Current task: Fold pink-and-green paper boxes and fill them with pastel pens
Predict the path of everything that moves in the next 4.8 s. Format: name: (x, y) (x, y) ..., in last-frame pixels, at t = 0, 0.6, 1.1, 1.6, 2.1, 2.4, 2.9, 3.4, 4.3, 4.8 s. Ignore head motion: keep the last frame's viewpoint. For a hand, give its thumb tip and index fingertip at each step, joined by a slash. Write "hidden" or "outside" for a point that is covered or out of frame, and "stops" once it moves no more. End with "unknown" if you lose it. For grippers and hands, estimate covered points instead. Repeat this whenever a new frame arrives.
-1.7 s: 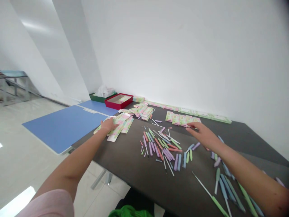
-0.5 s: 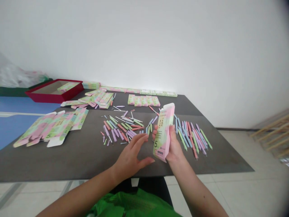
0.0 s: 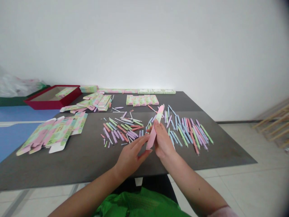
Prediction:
pink-and-green paper box: (155, 128) (151, 124) (159, 128) (163, 128) (165, 129) (167, 127) (167, 128) (167, 134) (169, 134) (173, 138)
left hand: (149, 150)/(150, 137) (141, 141)/(140, 131) (148, 146)/(141, 137) (153, 153)/(142, 137) (150, 153)/(142, 138) (149, 152)/(145, 138) (148, 150)/(141, 137) (145, 150)/(146, 140) (148, 147)/(146, 140) (144, 147)/(147, 139)
right hand: (156, 119)/(154, 123) (156, 120)/(153, 121) (163, 124)/(154, 122) (168, 123)/(159, 120) (167, 125)/(161, 121) (168, 125)/(163, 119) (165, 129)/(160, 123) (174, 131)/(165, 125) (168, 136)/(161, 128) (170, 144)/(165, 128)

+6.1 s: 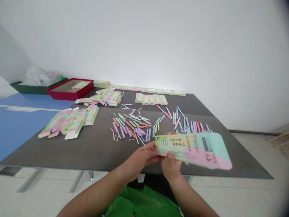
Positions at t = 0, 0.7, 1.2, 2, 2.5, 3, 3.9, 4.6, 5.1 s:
pink-and-green paper box: (190, 149) (167, 138) (166, 140) (194, 148) (237, 164) (234, 164) (202, 155) stops
bunch of green and blue pens: hidden hidden hidden hidden (190, 138) (190, 138) (200, 125) stops
left hand: (160, 153)/(166, 143) (165, 157)/(158, 137) (163, 162)/(163, 140) (167, 144)/(169, 133) (189, 135)/(200, 138) (189, 138)/(188, 140) (208, 128)/(203, 129) (206, 128)/(201, 131) (207, 125)/(201, 129)
right hand: (166, 151)/(169, 139) (179, 134)/(167, 130) (176, 133)/(163, 130) (184, 153)/(184, 145) (225, 162)/(219, 157) (223, 162)/(217, 158) (198, 161)/(212, 152) stops

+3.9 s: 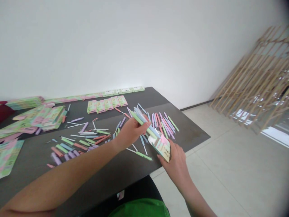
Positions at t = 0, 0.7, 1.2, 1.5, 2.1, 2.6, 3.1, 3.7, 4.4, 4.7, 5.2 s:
pink-and-green paper box: (162, 146) (162, 145) (162, 146) (162, 146) (162, 146) (163, 148) (164, 148) (161, 149) (173, 144) (178, 143) (177, 142)
bunch of green and blue pens: (144, 122) (144, 123) (144, 122) (145, 124) (147, 127) (147, 128) (147, 127) (152, 130) hidden hidden hidden
left hand: (151, 123)/(149, 125) (151, 123)/(149, 127) (150, 120)/(148, 126) (150, 123)/(148, 131) (154, 127)/(152, 132) (155, 129)/(154, 132) (156, 129)/(155, 133) (159, 134)/(157, 132) (138, 127)/(141, 127) (137, 122)/(138, 124) (140, 120)/(137, 118)
right hand: (160, 154)/(168, 140) (162, 153)/(169, 141) (161, 152)/(169, 140) (161, 152)/(169, 141) (161, 153)/(168, 141) (162, 155)/(168, 142) (163, 154)/(170, 142) (158, 153)/(166, 141) (166, 150)/(176, 139) (169, 148)/(179, 138) (169, 148)/(179, 138)

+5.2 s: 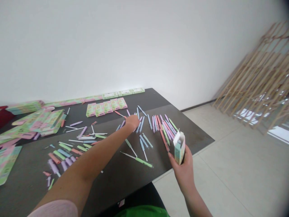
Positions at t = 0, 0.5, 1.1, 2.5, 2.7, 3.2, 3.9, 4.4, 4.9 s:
pink-and-green paper box: (179, 148) (179, 147) (174, 147) (154, 158) (155, 158) (151, 158) (150, 152) (146, 146) (152, 148)
bunch of purple and blue pens: (140, 124) (141, 124) hidden (128, 166) (128, 165) (128, 162) (131, 154) (139, 139) hidden
right hand: (170, 154)/(181, 143) (170, 153)/(180, 143) (169, 155)/(178, 143) (162, 165)/(162, 150) (161, 165)/(162, 150) (157, 164)/(158, 150) (149, 159)/(153, 145) (148, 155)/(153, 142) (149, 155)/(157, 142)

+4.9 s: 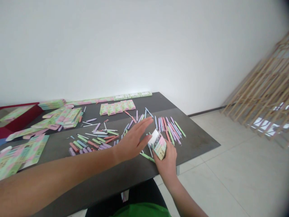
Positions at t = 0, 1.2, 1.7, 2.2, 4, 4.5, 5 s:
pink-and-green paper box: (158, 145) (144, 151) (144, 153) (146, 156) (110, 108) stops
pink-and-green paper box: (14, 160) (14, 160) (14, 160) (14, 160) (14, 160) outside outside
left hand: (151, 140)/(155, 125) (140, 144)/(145, 140) (141, 147)/(145, 141) (140, 155)/(148, 147) (97, 121)/(97, 113) (19, 165)/outside (22, 161)/outside
right hand: (155, 151)/(162, 140) (141, 160)/(146, 141) (141, 158)/(152, 139) (142, 158)/(147, 144) unknown

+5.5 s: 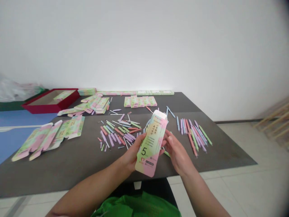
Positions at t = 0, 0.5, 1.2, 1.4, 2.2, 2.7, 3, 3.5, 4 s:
pink-and-green paper box: (152, 143) (171, 156) (177, 143) (175, 142) (173, 142) (195, 151) (168, 131) (154, 127) (159, 128)
bunch of purple, blue and pink pens: (183, 125) (183, 125) (183, 125) (183, 125) (183, 125) (183, 125) (183, 125) (183, 121) (181, 120)
left hand: (148, 134)/(160, 135) (168, 141)/(179, 148) (171, 152)/(180, 149) (165, 148)/(175, 145) (161, 152)/(171, 146) (170, 158)/(175, 141) (166, 143)/(168, 133) (155, 136)/(154, 129) (157, 141)/(158, 129)
right hand: (168, 137)/(163, 132) (184, 136)/(171, 131) (180, 132)/(171, 133) (180, 134)/(172, 133) (180, 134)/(171, 132) (198, 142)/(195, 137) (183, 142)/(184, 134) (176, 124)/(179, 122) (175, 120)/(177, 119)

